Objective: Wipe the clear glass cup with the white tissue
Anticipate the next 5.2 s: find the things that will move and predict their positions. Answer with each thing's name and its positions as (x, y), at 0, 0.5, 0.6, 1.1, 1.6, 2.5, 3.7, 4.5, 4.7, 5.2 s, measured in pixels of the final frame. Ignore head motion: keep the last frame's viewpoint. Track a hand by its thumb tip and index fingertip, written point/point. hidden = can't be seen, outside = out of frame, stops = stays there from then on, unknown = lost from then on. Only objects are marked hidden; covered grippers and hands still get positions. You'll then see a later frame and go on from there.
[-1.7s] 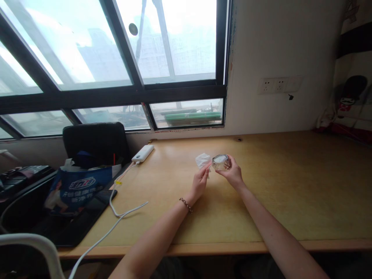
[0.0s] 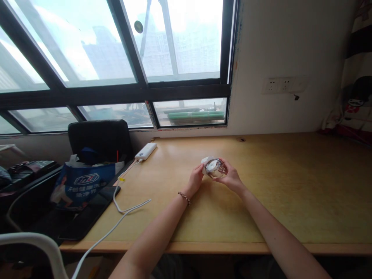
clear glass cup: (216, 169) (219, 168) (218, 168) (215, 174) (222, 167) (218, 166) (215, 169) (227, 171) (226, 174) (224, 171)
left hand: (205, 164)/(211, 162) (206, 164)/(211, 161) (206, 164)/(211, 162) (210, 167)/(217, 166) (211, 170)/(218, 168) (205, 167)/(211, 169) (202, 165)/(211, 161) (218, 178)/(223, 167) (217, 177)/(222, 166) (213, 170)/(219, 164)
right hand: (214, 179)/(218, 159) (215, 177)/(220, 158) (214, 178)/(219, 159) (211, 183)/(213, 167) (216, 175)/(223, 158) (215, 175)/(222, 158) (217, 176)/(217, 161) (234, 165)/(221, 164) (229, 165)/(215, 172) (231, 162)/(223, 167)

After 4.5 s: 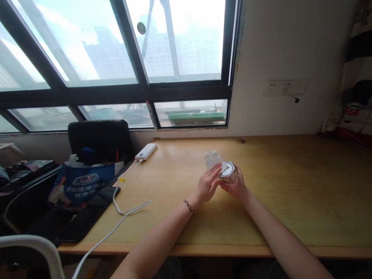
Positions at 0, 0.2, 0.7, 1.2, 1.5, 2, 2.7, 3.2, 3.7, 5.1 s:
clear glass cup: (228, 173) (227, 175) (225, 173) (231, 169) (230, 168) (229, 174) (225, 171) (222, 171) (220, 171) (219, 168)
white tissue: (213, 161) (213, 161) (212, 161) (214, 162) (214, 161) (213, 163) (212, 166) (216, 180) (215, 179) (214, 177)
left hand: (219, 180)/(224, 168) (218, 179)/(224, 167) (214, 171)/(221, 165) (219, 176)/(224, 167) (221, 179)/(224, 167) unknown
right hand: (235, 167)/(222, 166) (230, 166)/(216, 174) (232, 163)/(224, 168) (238, 162)/(229, 164) (237, 163)/(229, 163) (231, 165)/(223, 166) (229, 164)/(229, 164) (219, 176)/(226, 162) (216, 176)/(221, 162) (217, 176)/(222, 160)

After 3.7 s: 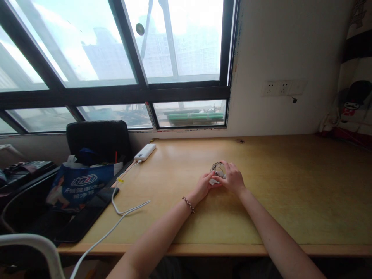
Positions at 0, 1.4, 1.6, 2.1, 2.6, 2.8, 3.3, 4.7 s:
clear glass cup: (218, 170) (217, 168) (217, 168) (214, 169) (214, 167) (218, 165) (255, 156) (268, 154)
white tissue: (213, 179) (212, 177) (212, 178) (211, 180) (212, 178) (216, 178) (218, 176) (214, 169)
left hand: (214, 172)/(221, 175) (213, 170)/(216, 175) (213, 170)/(215, 175) (211, 170)/(214, 175) (212, 169)/(213, 173) (218, 173)/(216, 173) (219, 180)/(219, 179) (208, 168)/(210, 167)
right hand: (215, 176)/(220, 162) (216, 176)/(220, 160) (216, 177)/(220, 160) (216, 178)/(213, 166) (216, 178)/(213, 175) (220, 174)/(216, 172) (256, 162)/(254, 161) (228, 162)/(228, 160)

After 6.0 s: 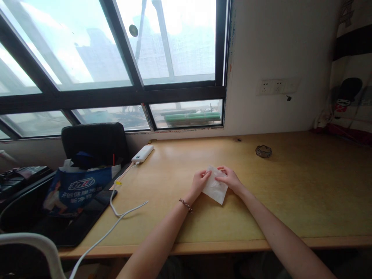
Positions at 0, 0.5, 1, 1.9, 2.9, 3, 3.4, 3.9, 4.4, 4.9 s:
white tissue: (216, 186) (216, 175) (215, 173) (215, 174) (223, 172) (222, 172) (217, 183) (211, 173) (214, 178) (217, 179)
left hand: (212, 172)/(213, 176) (205, 166)/(210, 168) (212, 173)/(213, 175) (206, 175)/(207, 173) (208, 179)/(213, 179) (206, 174)/(209, 176) (219, 178)/(224, 184) (211, 170)/(216, 174) (218, 180)/(219, 178) (219, 181)/(221, 180)
right hand: (216, 178)/(217, 170) (225, 166)/(225, 167) (220, 171)/(218, 169) (227, 173)/(224, 172) (228, 164)/(232, 165) (228, 164)/(232, 164) (220, 172)/(223, 170) (226, 164)/(223, 163) (220, 172)/(209, 175) (225, 164)/(216, 164)

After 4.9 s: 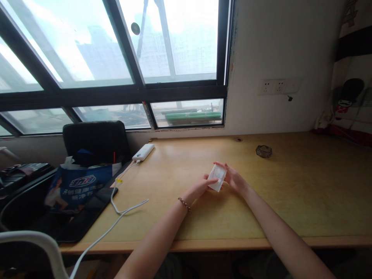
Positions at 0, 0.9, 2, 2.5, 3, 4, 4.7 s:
white tissue: (217, 177) (222, 176) (218, 168) (221, 173) (223, 172) (278, 175) (277, 174)
left hand: (220, 180)/(221, 179) (215, 172)/(223, 180) (213, 173)/(212, 170) (211, 177)/(214, 174) (215, 184)/(220, 185) (216, 184)/(220, 185) (212, 173)/(213, 164)
right hand: (226, 163)/(216, 163) (234, 158)/(221, 161) (228, 166)/(229, 157) (231, 168)/(230, 162) (217, 182)/(217, 184) (274, 180)/(274, 184) (205, 173)/(205, 162)

